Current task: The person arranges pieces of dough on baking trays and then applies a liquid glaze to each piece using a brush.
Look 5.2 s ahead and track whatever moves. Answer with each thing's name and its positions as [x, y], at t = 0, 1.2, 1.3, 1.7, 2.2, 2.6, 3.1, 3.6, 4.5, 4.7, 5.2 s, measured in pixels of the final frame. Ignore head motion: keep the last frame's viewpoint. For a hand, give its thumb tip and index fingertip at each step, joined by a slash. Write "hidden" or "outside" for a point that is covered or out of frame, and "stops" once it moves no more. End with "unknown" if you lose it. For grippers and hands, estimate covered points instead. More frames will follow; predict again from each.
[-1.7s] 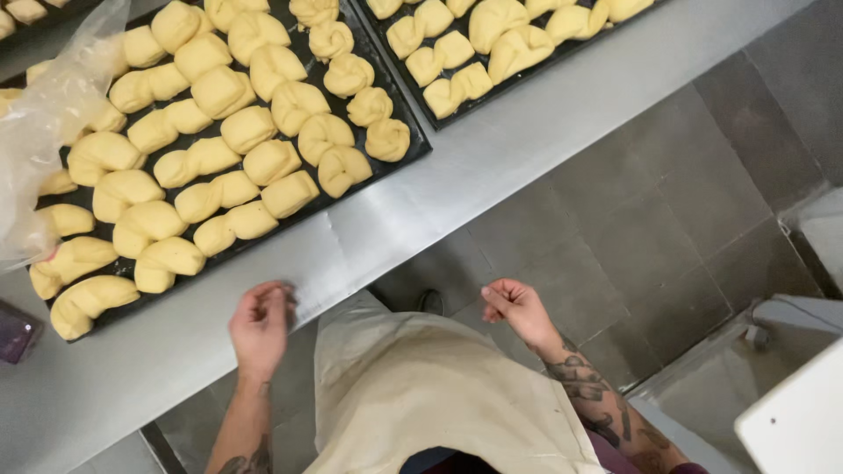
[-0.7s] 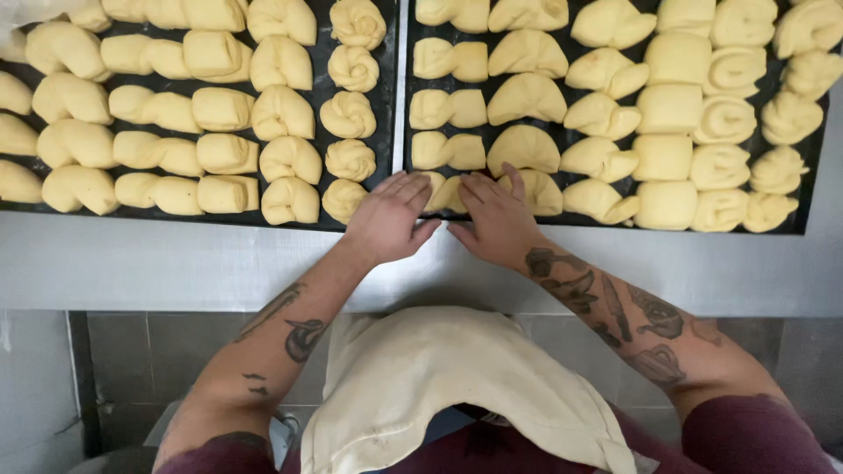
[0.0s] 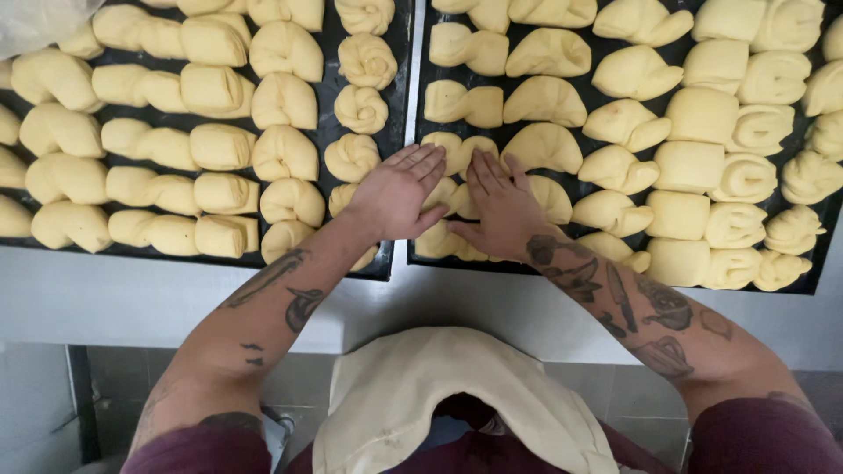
left hand: [447, 214]/[445, 164] [464, 36]/outside [464, 39]/outside [460, 43]/outside [494, 52]/[511, 18] [523, 3]/outside [544, 17]/[546, 15] [530, 23]/[544, 19] [528, 107]/[535, 96] [531, 130]/[547, 113] [526, 217]/[537, 193]
right hand: [444, 226]/[467, 165] [479, 61]/[492, 13] [476, 63]/[490, 9] [464, 92]/[486, 24] outside [586, 21]/[598, 8] [577, 3]/[583, 3] [591, 49]/[560, 26] [571, 111]/[563, 107] [562, 130]/[548, 116] [568, 212]/[565, 193]

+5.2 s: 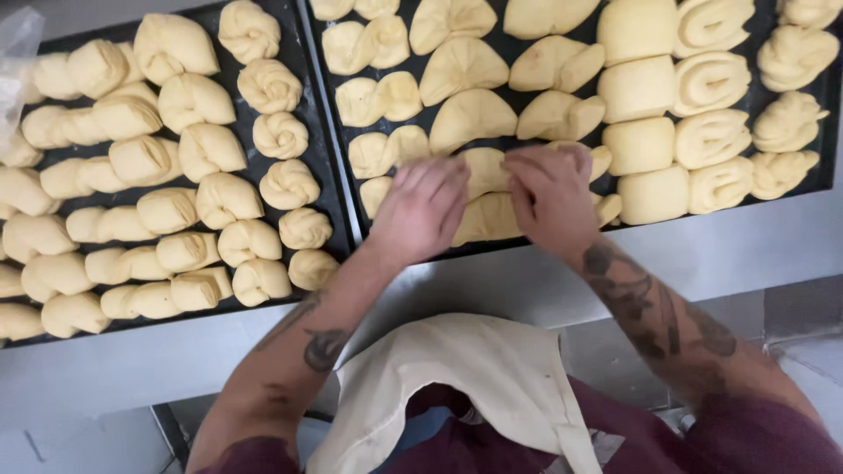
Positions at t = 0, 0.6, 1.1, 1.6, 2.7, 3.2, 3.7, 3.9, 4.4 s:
left hand: [466, 199]/[469, 172] [501, 259]/[493, 225] [475, 293]/[474, 266] [229, 353]/[228, 342] unknown
right hand: [512, 180]/[503, 161] [502, 236]/[495, 228] [489, 257]/[487, 228] [325, 323]/[321, 306] [161, 370]/[161, 357] [41, 326]/[21, 314] [8, 330]/outside [0, 339]/outside [20, 282]/[6, 267]

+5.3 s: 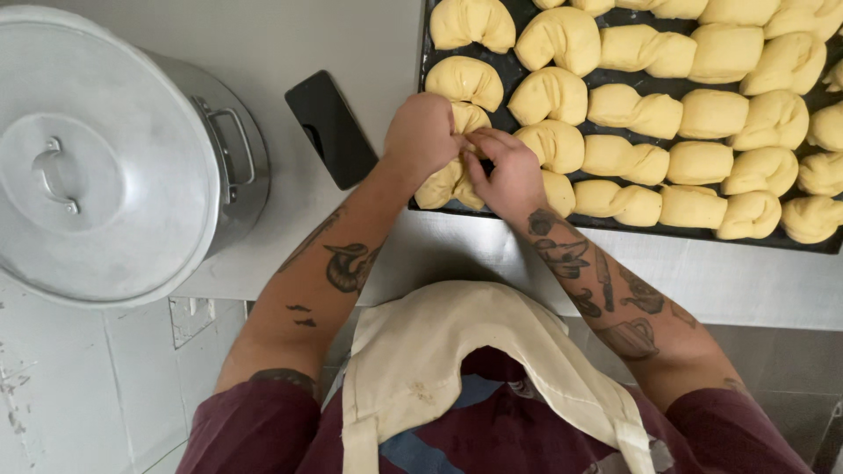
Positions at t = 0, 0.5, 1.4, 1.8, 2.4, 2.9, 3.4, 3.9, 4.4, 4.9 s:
left hand: [457, 136]/[446, 135] [448, 136]/[449, 129] [460, 176]/[454, 151] [453, 80]/[445, 72] [456, 58]/[446, 61] [460, 12]/[450, 15] outside outside outside outside
right hand: [463, 154]/[462, 138] [480, 192]/[481, 176] [475, 187]/[477, 175] [498, 107]/[491, 75] [484, 86]/[490, 60] [509, 19]/[509, 15] outside outside [487, 1]/outside outside

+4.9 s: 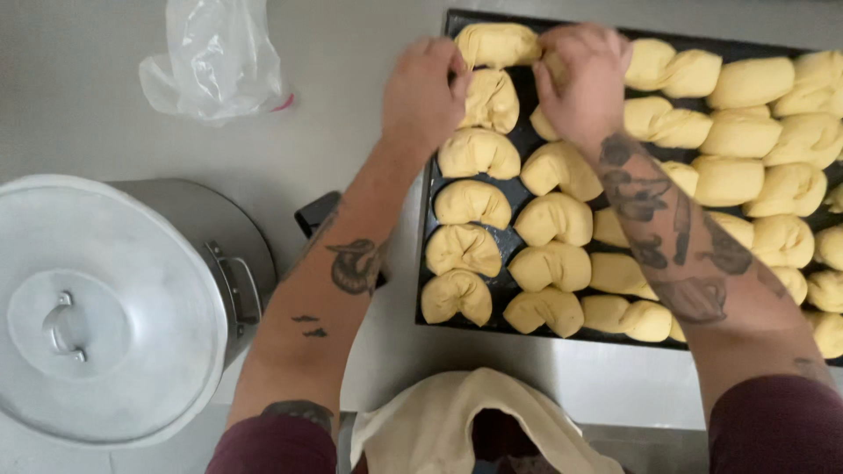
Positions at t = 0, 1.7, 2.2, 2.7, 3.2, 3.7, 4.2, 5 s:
right hand: [537, 64]/[536, 49] [505, 323]/[509, 292] [631, 391]/[663, 355] [608, 378]/[632, 318] [626, 331]/[647, 279] [634, 285]/[656, 233] [656, 230]/[664, 186] [658, 165]/[656, 136]

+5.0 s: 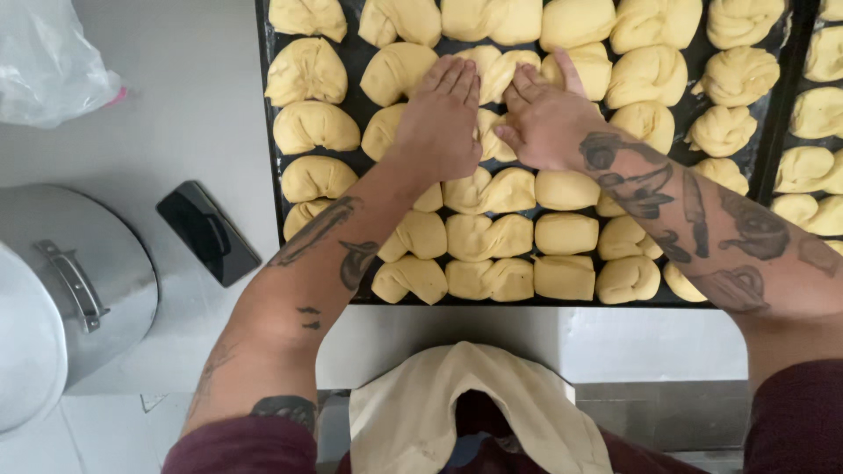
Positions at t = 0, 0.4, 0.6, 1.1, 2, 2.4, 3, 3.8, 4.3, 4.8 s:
left hand: [482, 134]/[481, 72] [487, 88]/[478, 20] [484, 92]/[480, 21] [542, 361]/[562, 300] [418, 320]/[401, 274] [412, 290]/[400, 234] [403, 205]/[392, 162] [387, 87]/[376, 57] [384, 114]/[391, 68] [366, 383]/[375, 383]
right hand: [496, 122]/[503, 92] [477, 90]/[513, 30] [475, 85]/[506, 31] [612, 289]/[524, 287] [410, 349]/[421, 284] [404, 291]/[423, 233] [405, 208]/[422, 159] [397, 92]/[426, 55] [408, 114]/[433, 59] [511, 431]/[497, 426]

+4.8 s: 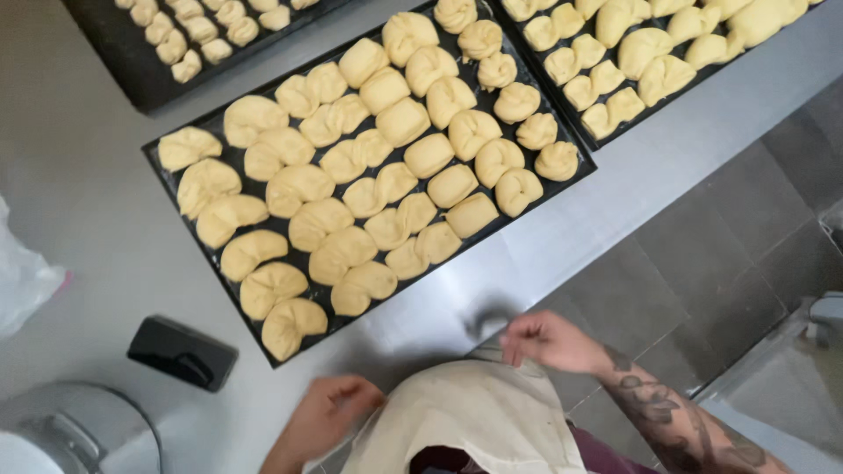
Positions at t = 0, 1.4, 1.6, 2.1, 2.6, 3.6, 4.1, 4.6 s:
black smartphone: [183, 353] [183, 353] [149, 304] [96, 229] outside hidden hidden hidden
black baking tray of dough pieces: [373, 171] [390, 153] stops
left hand: [369, 381]/[381, 383] [281, 359]/[274, 362] [210, 305]/[167, 330] [154, 247]/[108, 247] [62, 173]/[4, 185] outside unknown
right hand: [502, 339]/[491, 345] [592, 167]/[598, 166] [588, 189]/[616, 173] [551, 307]/[575, 294] [588, 348]/[602, 342] [771, 282]/[756, 279] unknown

